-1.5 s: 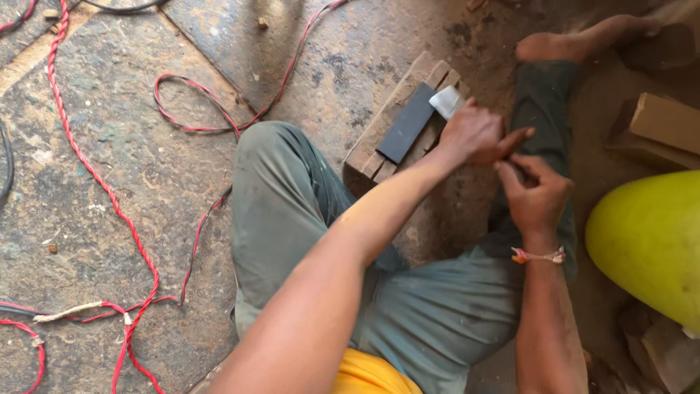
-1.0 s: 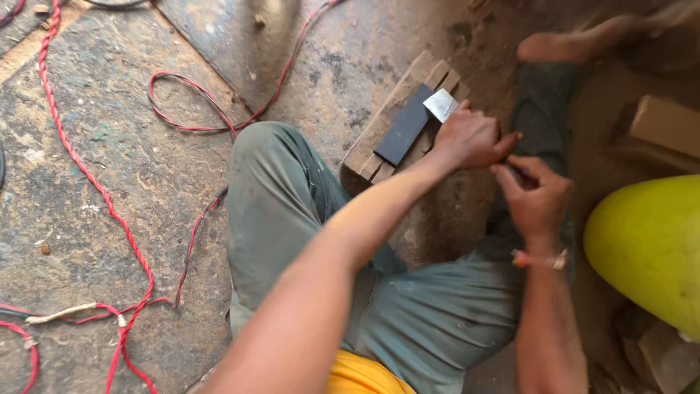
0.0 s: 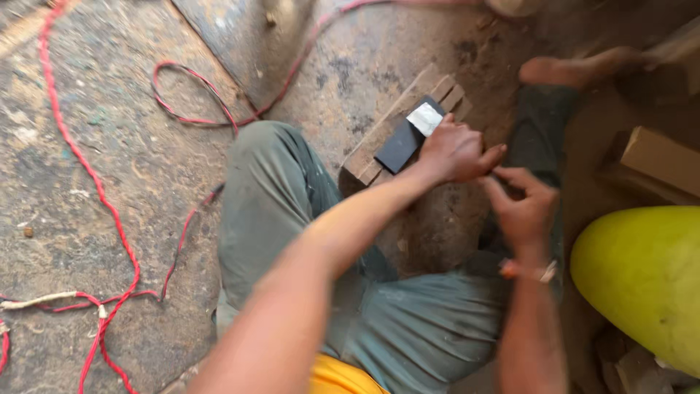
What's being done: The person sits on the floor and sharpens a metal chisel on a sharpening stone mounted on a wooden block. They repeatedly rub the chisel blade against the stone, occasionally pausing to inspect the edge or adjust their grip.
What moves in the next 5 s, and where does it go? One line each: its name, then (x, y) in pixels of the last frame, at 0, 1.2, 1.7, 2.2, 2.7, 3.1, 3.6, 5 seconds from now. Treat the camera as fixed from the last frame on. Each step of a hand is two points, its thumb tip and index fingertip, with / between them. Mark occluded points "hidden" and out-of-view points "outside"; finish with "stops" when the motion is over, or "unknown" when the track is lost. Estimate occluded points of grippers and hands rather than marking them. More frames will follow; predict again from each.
wide metal chisel with dark handle: (467, 154) (460, 172) (467, 171) (474, 155) (471, 149) (470, 147) (467, 149) (423, 215)
left hand: (497, 158)/(474, 157) (494, 183)/(450, 176) (498, 179)/(462, 176) (501, 158)/(467, 159) (497, 148)/(463, 149) (496, 147)/(464, 152) (487, 146)/(458, 149) (453, 211)/(421, 207)
right hand: (480, 182)/(490, 173) (466, 206)/(476, 203) (475, 203)/(484, 198) (480, 182)/(490, 176) (480, 179)/(490, 167) (486, 175)/(498, 168) (479, 174)/(489, 167) (440, 238)/(453, 236)

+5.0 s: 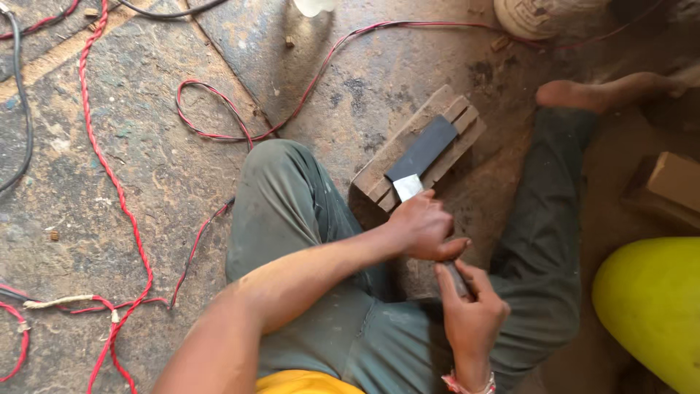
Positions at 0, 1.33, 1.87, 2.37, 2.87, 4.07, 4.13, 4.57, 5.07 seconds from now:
wide metal chisel with dark handle: (435, 238) (495, 161) (479, 140) (476, 137) (503, 175) (476, 203) (446, 225) (455, 191) (465, 149)
left hand: (467, 234)/(434, 228) (524, 158)/(495, 158) (511, 193)/(487, 180) (502, 191)/(485, 182) (516, 188)/(508, 180) (506, 206)/(479, 199) (472, 239)/(454, 231) unknown
right hand: (452, 263)/(466, 261) (509, 189)/(522, 180) (459, 175)/(472, 176) (446, 174)/(460, 173) unknown

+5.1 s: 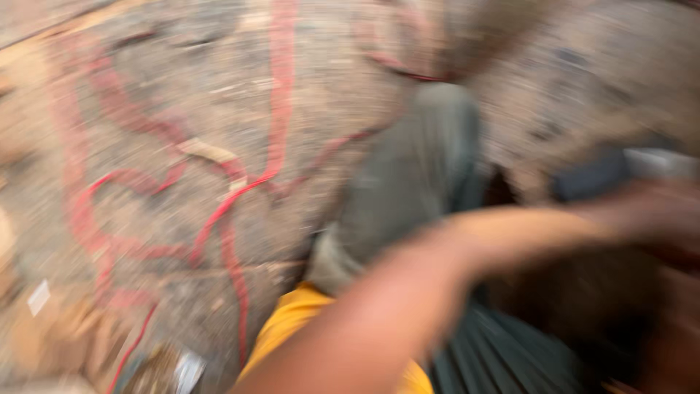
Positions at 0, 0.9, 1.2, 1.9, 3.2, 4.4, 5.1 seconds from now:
wide metal chisel with dark handle: (680, 192) (677, 219) (559, 247) (664, 218) (613, 244) (565, 242) (672, 214)
right hand: (622, 270)/(645, 271) (677, 262)/(698, 262) (582, 283)/(597, 286) (687, 269)/outside (625, 292)/(649, 288) (585, 283)/(608, 281) (688, 263)/outside

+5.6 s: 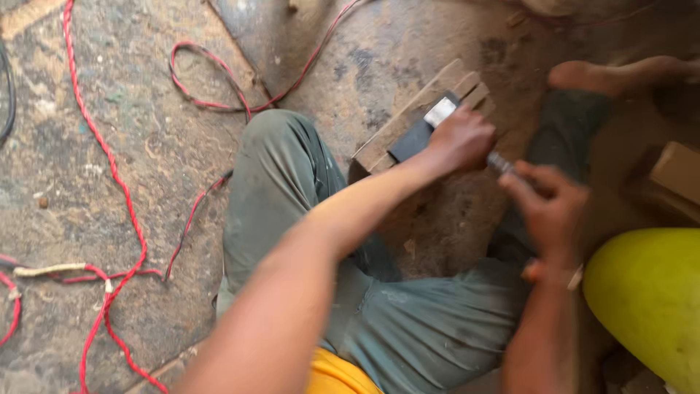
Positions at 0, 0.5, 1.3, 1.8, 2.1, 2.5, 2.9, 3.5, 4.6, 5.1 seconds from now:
wide metal chisel with dark handle: (482, 150) (477, 155) (460, 193) (476, 180) (498, 152) (443, 192) (435, 196) (432, 200) (445, 210) (442, 216)
left hand: (480, 149)/(476, 148) (467, 161)/(464, 160) (464, 190)/(460, 185) (475, 177)/(471, 172) (488, 159)/(485, 156) (438, 191)/(433, 186) (442, 184)/(438, 178) (440, 186)/(437, 185) (448, 200)/(443, 195) (448, 207)/(443, 202)
right hand: (505, 182)/(513, 181) (493, 189)/(504, 180) (477, 222)/(490, 217) (491, 210)/(506, 202) (513, 182)/(524, 175) (464, 223)/(479, 215) (463, 218)/(475, 209) (459, 224)/(472, 215) (466, 236)/(479, 230) (466, 242)/(480, 234)

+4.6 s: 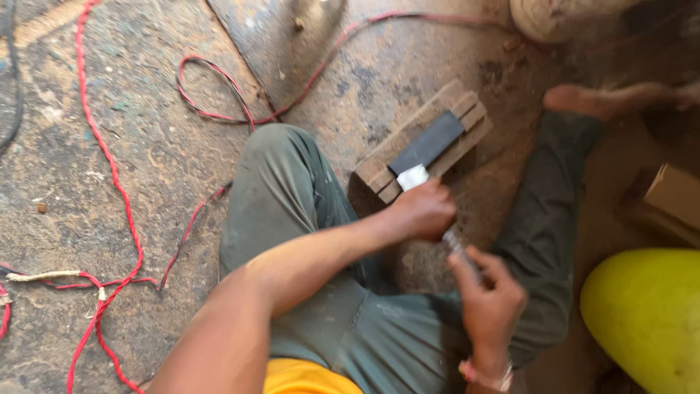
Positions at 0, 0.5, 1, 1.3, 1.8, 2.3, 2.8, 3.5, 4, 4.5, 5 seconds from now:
wide metal chisel with dark handle: (443, 225) (440, 231) (440, 218) (500, 161) (496, 159) (489, 160) (490, 181) (504, 172) (505, 170) (505, 172) (503, 161)
left hand: (446, 215)/(441, 210) (446, 222)/(441, 217) (452, 206)/(451, 203) (489, 173)/(487, 169) (489, 169)/(484, 165) (480, 169)/(475, 166) (482, 188)/(477, 184) (493, 177)/(489, 174) (492, 177)/(487, 175) (494, 178)/(490, 177) (491, 168)/(488, 166)
right hand: (464, 251)/(477, 245) (464, 257)/(478, 250) (465, 245)/(478, 236) (512, 193)/(523, 184) (510, 191)/(518, 186) (506, 193)/(516, 187) (504, 210)/(514, 206) (514, 206)/(523, 197) (516, 201)/(528, 193) (517, 206)/(529, 198) (515, 190)/(527, 181)

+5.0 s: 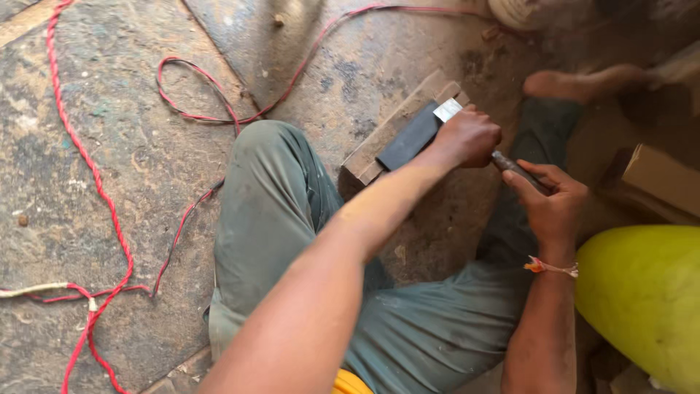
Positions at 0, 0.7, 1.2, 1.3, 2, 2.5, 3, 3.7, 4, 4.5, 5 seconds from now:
wide metal chisel with dark handle: (489, 150) (473, 159) (455, 167) (450, 168) (437, 168) (435, 169) (431, 171) (433, 169) (438, 168) (455, 174) (439, 180)
left hand: (477, 157)/(474, 155) (464, 158)/(465, 155) (428, 119)/(414, 73) (425, 108)/(407, 69) (413, 97)/(403, 83) (416, 100)/(406, 88) (418, 101)/(408, 92) (414, 99)/(405, 90) (416, 104)/(409, 90) (431, 123)/(440, 110) (438, 140)/(436, 138)
right hand: (502, 178)/(512, 168) (477, 191)/(483, 192) (448, 204)/(453, 205) (444, 205)/(451, 203) (436, 208)/(445, 203) (434, 208)/(443, 205) (432, 208)/(442, 207) (434, 208)/(444, 205) (436, 206)/(446, 204) (461, 210)/(434, 216) (425, 213)/(417, 226)

